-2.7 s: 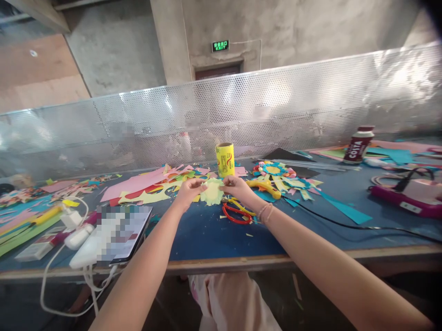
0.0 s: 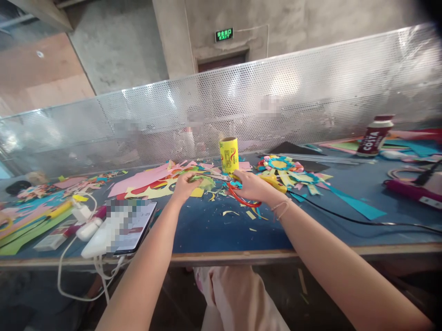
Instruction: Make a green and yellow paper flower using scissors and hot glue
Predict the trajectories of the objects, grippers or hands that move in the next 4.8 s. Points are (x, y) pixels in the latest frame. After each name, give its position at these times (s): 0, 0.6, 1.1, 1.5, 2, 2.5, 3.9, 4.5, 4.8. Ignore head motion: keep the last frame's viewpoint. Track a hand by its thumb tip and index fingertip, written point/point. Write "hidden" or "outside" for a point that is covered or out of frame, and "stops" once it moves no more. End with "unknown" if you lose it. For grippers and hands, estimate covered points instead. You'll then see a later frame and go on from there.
green and yellow paper flower: (204, 183) (205, 185) (205, 185) (205, 186) (202, 186) (207, 200) (210, 186) stops
red and yellow handled scissors: (235, 188) (233, 188) (232, 188) (233, 188) (238, 194) (242, 202) stops
yellow hot glue gun: (272, 182) (272, 182) (272, 182) (272, 182) (272, 182) (262, 178) (232, 166) (228, 168) (227, 169)
left hand: (204, 179)/(204, 176) (205, 180)/(205, 178) (206, 180)/(206, 176) (206, 180)/(205, 177) (201, 180)/(200, 175) (208, 192)/(206, 189) (204, 182)/(202, 182) stops
right hand: (226, 191)/(231, 181) (228, 193)/(232, 186) (227, 194)/(239, 191) (226, 192)/(242, 191) (233, 190)/(243, 192) (257, 180)/(265, 178) (238, 176)/(244, 169) (239, 177)/(240, 173) (239, 176)/(240, 173)

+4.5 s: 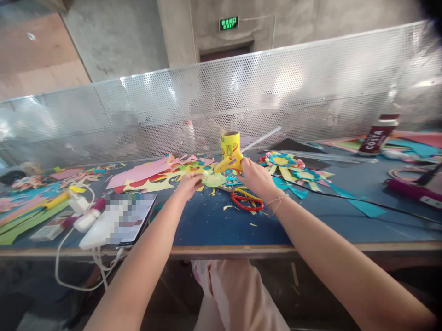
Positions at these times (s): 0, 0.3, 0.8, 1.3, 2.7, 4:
green and yellow paper flower: (214, 179) (214, 180) (214, 179) (214, 182) (225, 186) (209, 167)
yellow hot glue gun: (231, 163) (230, 163) (230, 162) (240, 156) (235, 160) (241, 156)
left hand: (206, 176)/(204, 175) (205, 175)/(204, 174) (206, 175)/(203, 174) (209, 176)/(205, 174) (221, 179)/(218, 177) (205, 168)/(200, 170)
right hand: (240, 172)/(242, 168) (241, 171)/(241, 168) (241, 170)/(242, 166) (235, 170)/(244, 162) (230, 177)/(234, 171) (234, 171)/(243, 160)

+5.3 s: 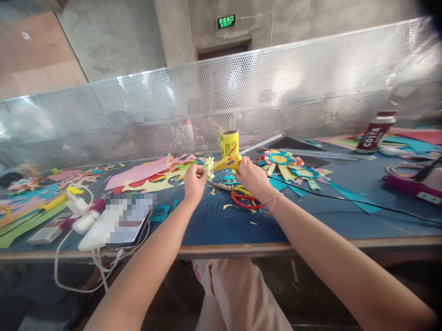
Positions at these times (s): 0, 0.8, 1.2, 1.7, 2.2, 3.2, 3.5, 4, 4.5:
green and yellow paper flower: (209, 168) (212, 191) (213, 192) (213, 193) (211, 194) (210, 199) stops
yellow hot glue gun: (229, 163) (252, 175) (259, 179) stops
left hand: (206, 170)/(204, 172) (201, 176)/(197, 180) (208, 187)/(211, 187) (206, 189)/(211, 189) (205, 191)/(208, 194) (204, 198)/(206, 194) (203, 198)/(207, 196) (203, 199)/(207, 194) (204, 197)/(208, 191)
right hand: (239, 171)/(240, 166) (251, 173)/(257, 168) (221, 186)/(215, 187) (223, 191)/(213, 186) (221, 193)/(213, 191) (216, 195)/(210, 194) (216, 195)/(211, 195) (217, 195)/(209, 192) (221, 195)/(209, 192)

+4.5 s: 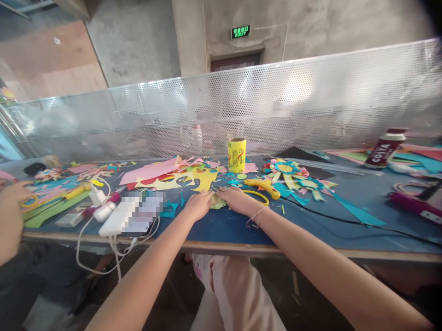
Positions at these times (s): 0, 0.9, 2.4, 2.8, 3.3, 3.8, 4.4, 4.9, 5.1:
left hand: (210, 199)/(214, 193) (210, 200)/(213, 194) (210, 200)/(212, 193) (209, 200)/(212, 191) (210, 200)/(212, 193) (210, 200)/(212, 190) (212, 193)/(210, 184) (212, 188)/(212, 189) (211, 187)/(210, 192)
right hand: (226, 198)/(215, 195) (225, 198)/(215, 196) (226, 197)/(215, 196) (226, 197)/(215, 192) (229, 194)/(222, 195) (230, 188)/(232, 192) (228, 184)/(232, 189) (219, 188)/(224, 192) (220, 187)/(223, 192)

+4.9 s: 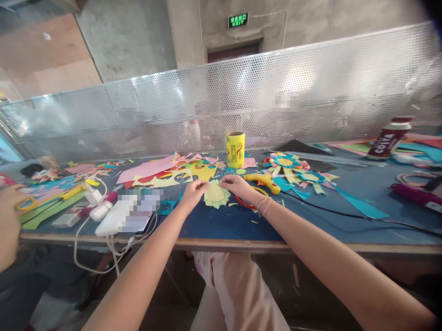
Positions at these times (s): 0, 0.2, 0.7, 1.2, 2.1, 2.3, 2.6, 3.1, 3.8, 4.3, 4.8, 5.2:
green and yellow paper flower: (216, 194) (216, 194) (211, 191) (203, 185) (199, 175) stops
red and yellow handled scissors: (245, 200) (245, 200) (245, 200) (244, 195) (227, 185) stops
left hand: (210, 185)/(210, 185) (208, 183)/(208, 188) (203, 180)/(203, 187) (197, 182)/(196, 178) (191, 178)/(189, 179) (192, 177)/(189, 179) (193, 177)/(189, 180) stops
right hand: (217, 184)/(223, 188) (217, 184)/(222, 188) (225, 177)/(225, 182) (244, 197)/(246, 193) (226, 188)/(230, 176) (228, 186)/(229, 171) (229, 186)/(229, 173) stops

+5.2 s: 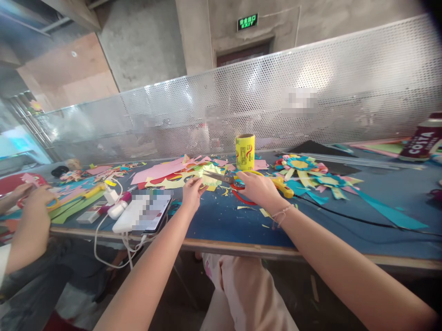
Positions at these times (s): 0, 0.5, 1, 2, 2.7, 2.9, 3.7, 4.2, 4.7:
red and yellow handled scissors: (236, 185) (237, 182) (237, 182) (236, 185) (234, 187) (234, 187) (235, 185) (237, 183) (244, 191)
right hand: (240, 188)/(238, 178) (243, 185)/(238, 174) (242, 185)/(239, 172) (240, 186)/(238, 174) (238, 189)/(237, 180) (237, 189)/(236, 181) (240, 186)/(238, 178) (243, 184)/(240, 173) (244, 187)/(247, 181)

